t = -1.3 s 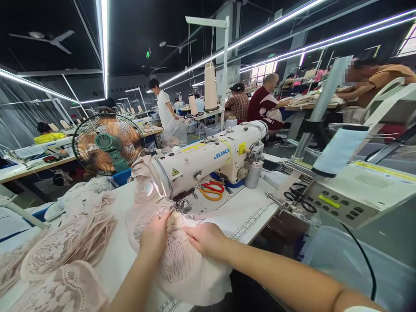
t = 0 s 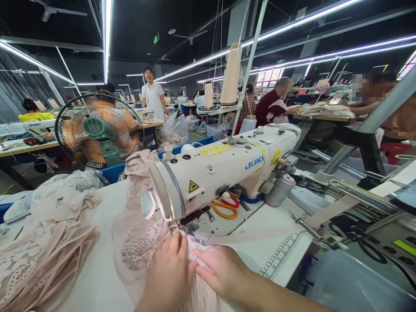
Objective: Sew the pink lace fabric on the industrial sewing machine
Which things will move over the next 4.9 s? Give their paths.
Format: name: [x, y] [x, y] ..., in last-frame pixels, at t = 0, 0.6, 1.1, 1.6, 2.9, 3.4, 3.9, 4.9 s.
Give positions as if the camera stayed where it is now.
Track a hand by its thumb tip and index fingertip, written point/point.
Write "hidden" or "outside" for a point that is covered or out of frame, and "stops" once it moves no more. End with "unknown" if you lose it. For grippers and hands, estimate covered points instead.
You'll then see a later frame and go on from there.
pink lace bra piece: [194, 293] [194, 294] [189, 263] [179, 283] hidden [170, 277] [181, 267] [181, 269]
left hand: [189, 260]/[186, 237] [188, 253]/[184, 235] [183, 252]/[181, 235] [141, 214]/[139, 209] outside outside/[123, 276] [174, 309]/[180, 271] [159, 271]/[164, 241]
right hand: [198, 269]/[197, 264] [194, 261]/[195, 252] [194, 261]/[193, 252] [195, 257]/[190, 256] unknown

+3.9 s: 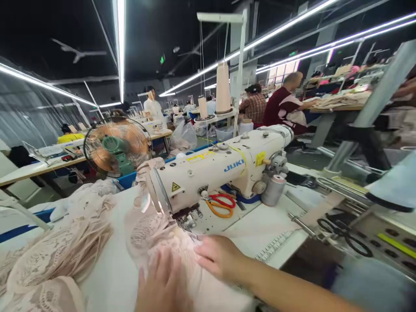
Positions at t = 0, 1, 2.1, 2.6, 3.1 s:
pink lace bra piece: [184, 264] [184, 267] [178, 260] [185, 252] [191, 251]
left hand: [178, 300]/[184, 269] [167, 268]/[171, 243] [164, 240]/[165, 228] [206, 284]/[206, 277] [198, 281]/[205, 278]
right hand: [203, 269]/[211, 269] [197, 263]/[198, 250] [198, 265]/[202, 258] [215, 281]/[215, 272] [223, 279]/[223, 277]

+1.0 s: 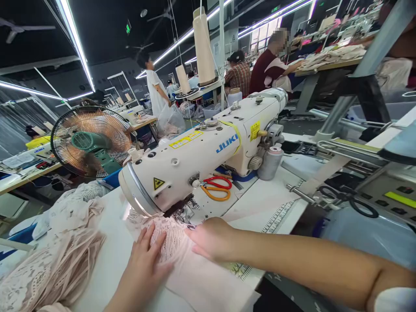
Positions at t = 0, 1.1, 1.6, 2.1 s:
pink lace bra piece: [181, 256] [173, 250] [179, 243] [185, 241]
left hand: [163, 260]/[164, 234] [155, 233]/[156, 219] [204, 272]/[204, 263] [195, 272]/[203, 266]
right hand: [193, 250]/[193, 236] [194, 251]/[198, 242] [213, 265]/[212, 255] [220, 261]/[220, 257]

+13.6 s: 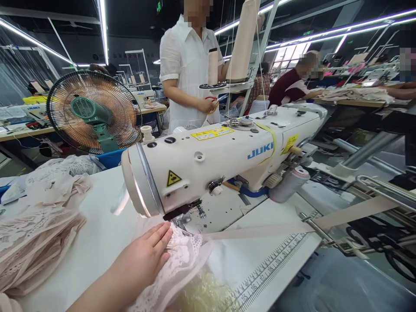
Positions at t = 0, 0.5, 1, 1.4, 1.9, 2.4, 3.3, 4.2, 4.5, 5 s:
pink lace bra piece: [174, 264] [168, 253] [158, 253] [146, 257] [140, 262] [134, 238] [135, 228] [123, 240] stops
pink lace bra piece: hidden hidden hidden hidden hidden hidden hidden hidden [138, 298] [169, 296]
left hand: [169, 251]/[173, 231] [164, 239]/[168, 223] [130, 270]/[154, 253] [154, 276]/[168, 272] [178, 290]/[188, 266] [168, 269]/[181, 254] [169, 251]/[175, 230] [135, 266]/[138, 277] [137, 228]/[132, 239] [136, 262]/[159, 236]

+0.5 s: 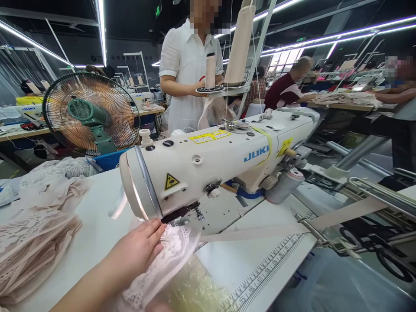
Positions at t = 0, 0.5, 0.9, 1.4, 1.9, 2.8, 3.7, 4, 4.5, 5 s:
pink lace bra piece: [166, 256] [156, 256] [144, 260] [138, 266] [132, 241] [133, 231] [120, 243] stops
pink lace bra piece: hidden hidden hidden hidden hidden hidden hidden [136, 303] [167, 300] [175, 300]
left hand: [161, 242]/[166, 226] [127, 274]/[152, 256] [151, 280]/[166, 275] [176, 294]/[186, 269] [166, 272]/[179, 257] [167, 254]/[173, 233] [132, 270]/[135, 281] [135, 231]/[130, 242] [134, 266]/[157, 239] [158, 261]/[173, 244]

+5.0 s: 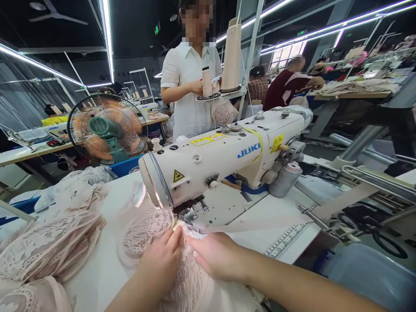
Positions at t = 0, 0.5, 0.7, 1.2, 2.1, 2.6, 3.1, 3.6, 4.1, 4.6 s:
pink lace bra piece: [190, 282] [194, 279] [196, 279] [198, 278] [199, 282] [198, 277] [192, 269] [187, 258] [178, 227] [174, 249]
left hand: [173, 250]/[185, 237] [183, 250]/[185, 237] [184, 241]/[184, 226] [185, 238]/[185, 225] [186, 238]/[185, 226] [185, 238]/[180, 223] [180, 237]/[173, 224] [172, 234]/[167, 225] unknown
right hand: [198, 258]/[188, 239] [197, 256]/[188, 234] [199, 253]/[188, 231] [199, 250]/[188, 227] [201, 250]/[188, 227] [201, 248]/[187, 226] [199, 247]/[196, 243] [211, 249]/[205, 250] [216, 249]/[210, 249] [219, 250]/[197, 235]

